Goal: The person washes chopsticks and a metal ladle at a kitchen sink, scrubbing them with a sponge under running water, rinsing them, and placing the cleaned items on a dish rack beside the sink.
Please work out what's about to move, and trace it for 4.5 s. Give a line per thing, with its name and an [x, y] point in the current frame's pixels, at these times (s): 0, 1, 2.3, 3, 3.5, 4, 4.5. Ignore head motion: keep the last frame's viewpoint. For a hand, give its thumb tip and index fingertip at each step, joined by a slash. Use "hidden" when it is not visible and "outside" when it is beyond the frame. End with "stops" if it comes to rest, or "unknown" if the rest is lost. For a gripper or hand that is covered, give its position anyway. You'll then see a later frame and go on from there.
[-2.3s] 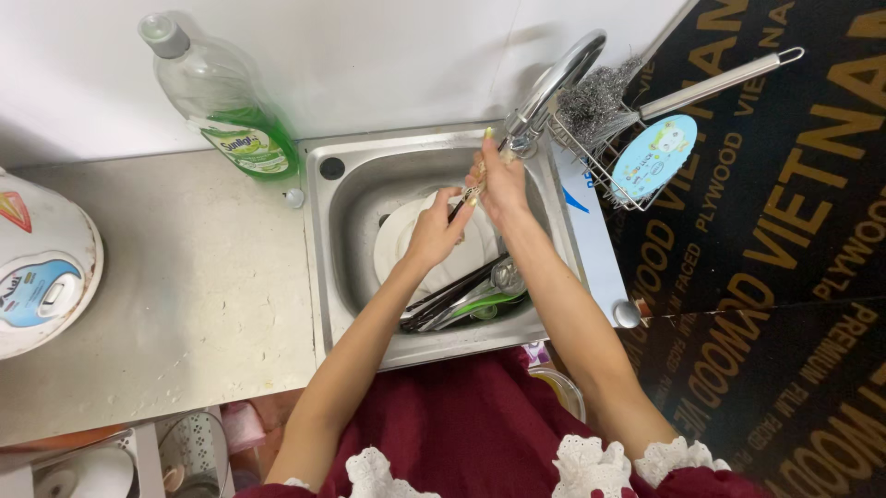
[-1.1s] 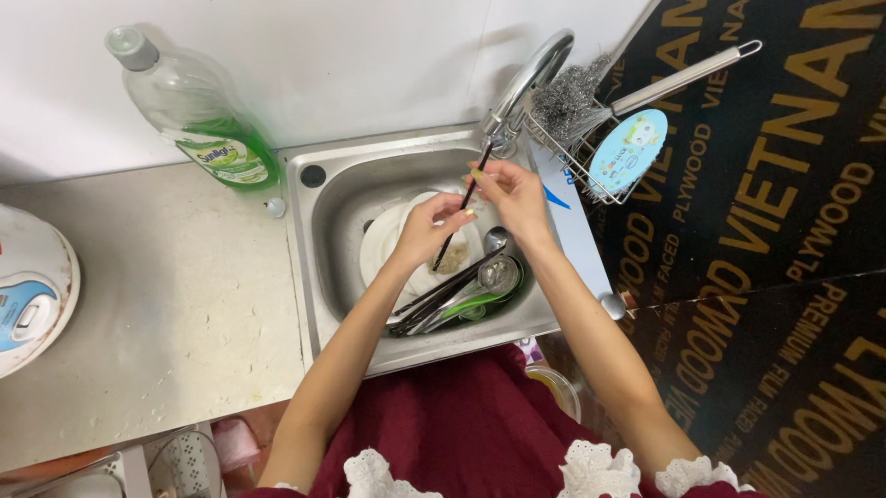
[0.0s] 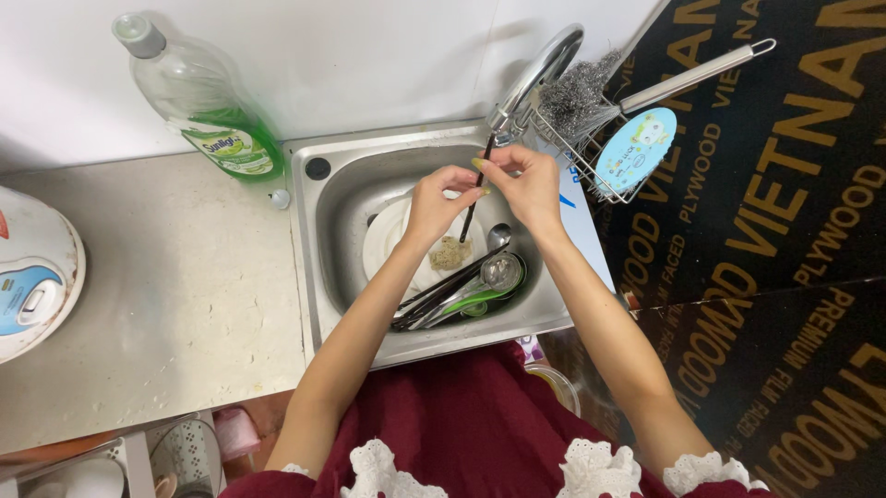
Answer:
black chopstick: [478, 187] [380, 177] [358, 190] [358, 198] [355, 213] [358, 202] [340, 202]
left hand: [479, 194]/[473, 180] [381, 182]/[375, 173] [388, 261]/[375, 231] [393, 267]/[368, 239] [394, 264]/[376, 237] [393, 261]/[364, 235] [365, 253]/[357, 246]
right hand: [483, 165]/[485, 156] [379, 210]/[388, 209] [361, 223]/[361, 218] [354, 234]/[354, 231] [353, 243]/[354, 240] [353, 238]/[356, 234] [336, 224]/[340, 215]

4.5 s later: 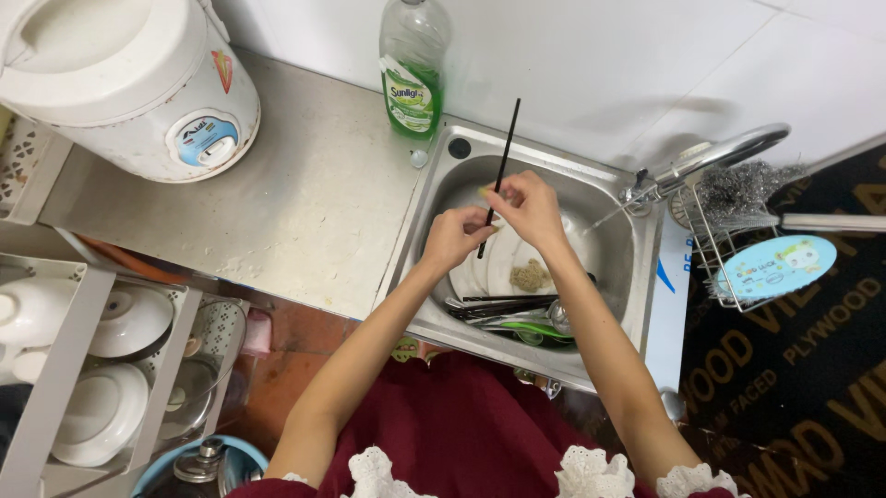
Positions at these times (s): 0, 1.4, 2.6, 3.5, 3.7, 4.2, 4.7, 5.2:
black chopstick: [500, 177] outside outside hidden hidden hidden hidden hidden
beige scrubbing sponge: [529, 277] [529, 277] [529, 277] [529, 277] [529, 277] [529, 277] [506, 285] [558, 273]
left hand: [493, 231]/[488, 222] outside outside outside outside [171, 346]/[171, 326] [459, 281]/[457, 273] [543, 275]/[539, 271]
right hand: [489, 194]/[495, 188] outside outside outside outside [251, 314]/[253, 305] [498, 289]/[521, 272] [566, 272]/[577, 265]

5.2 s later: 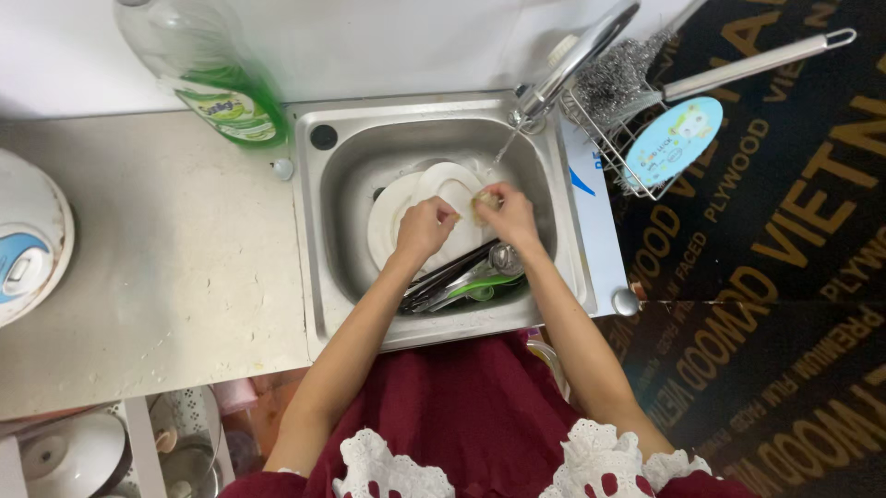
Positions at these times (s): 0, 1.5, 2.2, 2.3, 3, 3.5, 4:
black chopstick: hidden [446, 202] [461, 200] [456, 207] [475, 179] [440, 193] [486, 196]
beige scrubbing sponge: [485, 203] [473, 169] [466, 187] [471, 181] [466, 187] [498, 169] [502, 166]
left hand: [457, 217]/[452, 215] [433, 227]/[420, 223] [447, 217]/[442, 224] [442, 222]/[434, 226] [451, 204]/[451, 224] [428, 227]/[429, 240] [448, 166]/[457, 178]
right hand: [479, 204]/[488, 191] [495, 135]/[482, 157] [486, 144]/[469, 165] [492, 147]/[475, 165] [491, 149]/[469, 165] [525, 142]/[503, 153] [492, 148]/[485, 168]

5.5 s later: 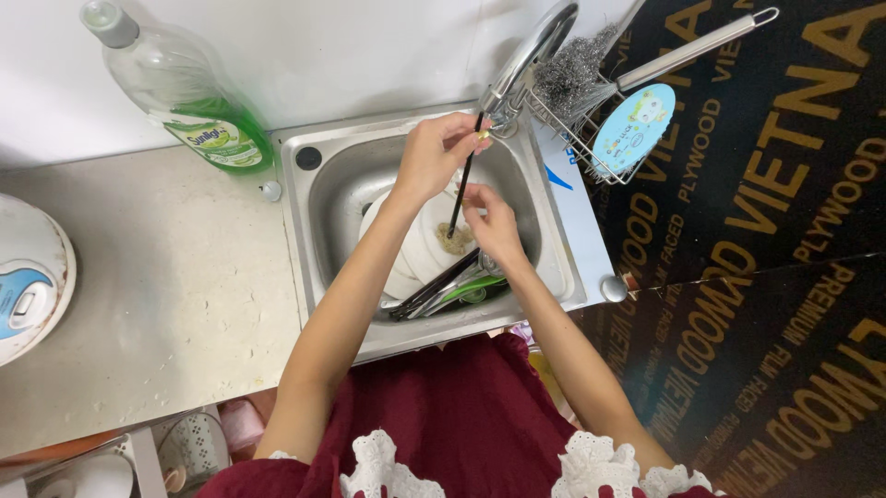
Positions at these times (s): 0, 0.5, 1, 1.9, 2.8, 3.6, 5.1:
black chopstick: [465, 176] [469, 166] [467, 163] [370, 194] [338, 219] [337, 230] outside
left hand: [478, 135]/[488, 122] [477, 135]/[482, 117] [479, 144]/[476, 126] [366, 166]/[360, 155] [319, 237]/[345, 246] [326, 250]/[341, 254] outside
right hand: [470, 209]/[465, 191] [469, 174]/[470, 165] [463, 172]/[468, 169] [367, 204]/[373, 197] [334, 225]/[329, 216] [335, 236]/[335, 224] outside

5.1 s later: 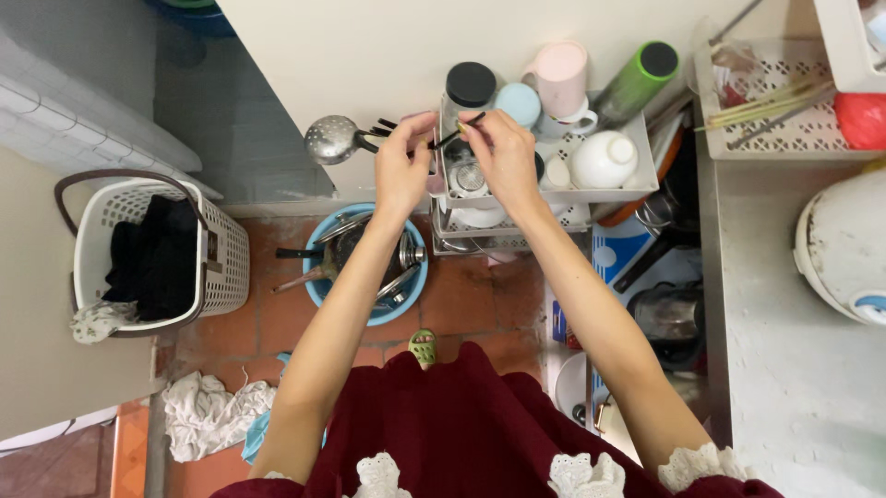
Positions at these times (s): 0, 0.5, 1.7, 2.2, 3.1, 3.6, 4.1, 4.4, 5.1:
black chopstick: [455, 133] [413, 126] hidden hidden hidden hidden hidden hidden hidden
left hand: [422, 146]/[430, 116] [403, 151]/[405, 118] [613, 231]/[609, 216] [860, 427]/[857, 407] outside outside outside outside outside
right hand: [468, 129]/[466, 119] [421, 121]/[416, 111] [691, 270]/[679, 259] outside outside outside outside outside outside

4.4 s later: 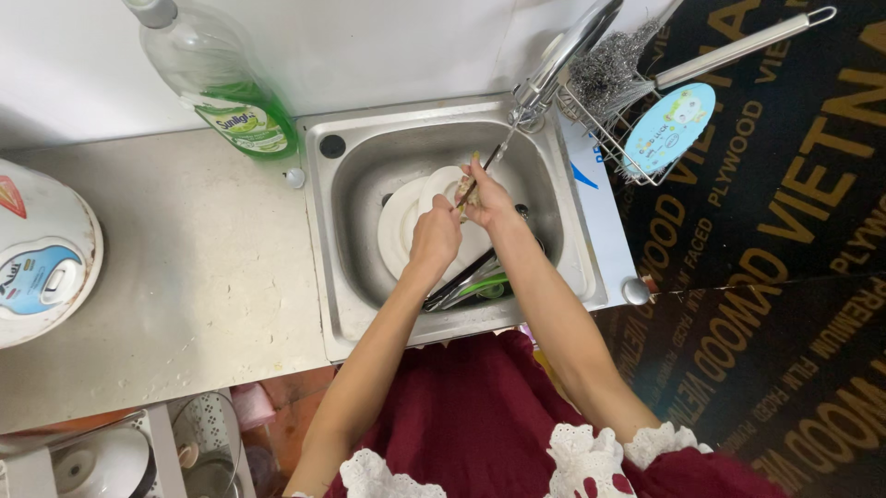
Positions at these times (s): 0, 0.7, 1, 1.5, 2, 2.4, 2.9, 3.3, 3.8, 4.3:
black chopstick: [475, 183] [447, 178] [469, 196] [452, 195] [463, 200] [449, 198] [457, 198] [498, 171] [487, 187] [494, 156]
beige scrubbing sponge: [468, 195] [492, 176] [473, 192] [498, 177] [476, 184] [495, 170] [493, 171] [483, 191] [470, 209] [468, 217]
left hand: [456, 213]/[447, 214] [424, 211]/[418, 217] [461, 208]/[454, 216] [424, 224]/[419, 236] [449, 215]/[446, 227] [419, 224]/[417, 248] [443, 210]/[443, 236] [458, 195]/[448, 206] [511, 141]/[511, 129] [510, 131]/[505, 122]
right hand: [478, 159]/[467, 170] [498, 158]/[476, 157] [487, 151]/[470, 163] [510, 158]/[497, 160] [498, 147]/[478, 163] [511, 155]/[494, 156] [507, 155]/[489, 152] [496, 160]/[482, 170] [478, 182]/[470, 186] [462, 198]/[460, 202]

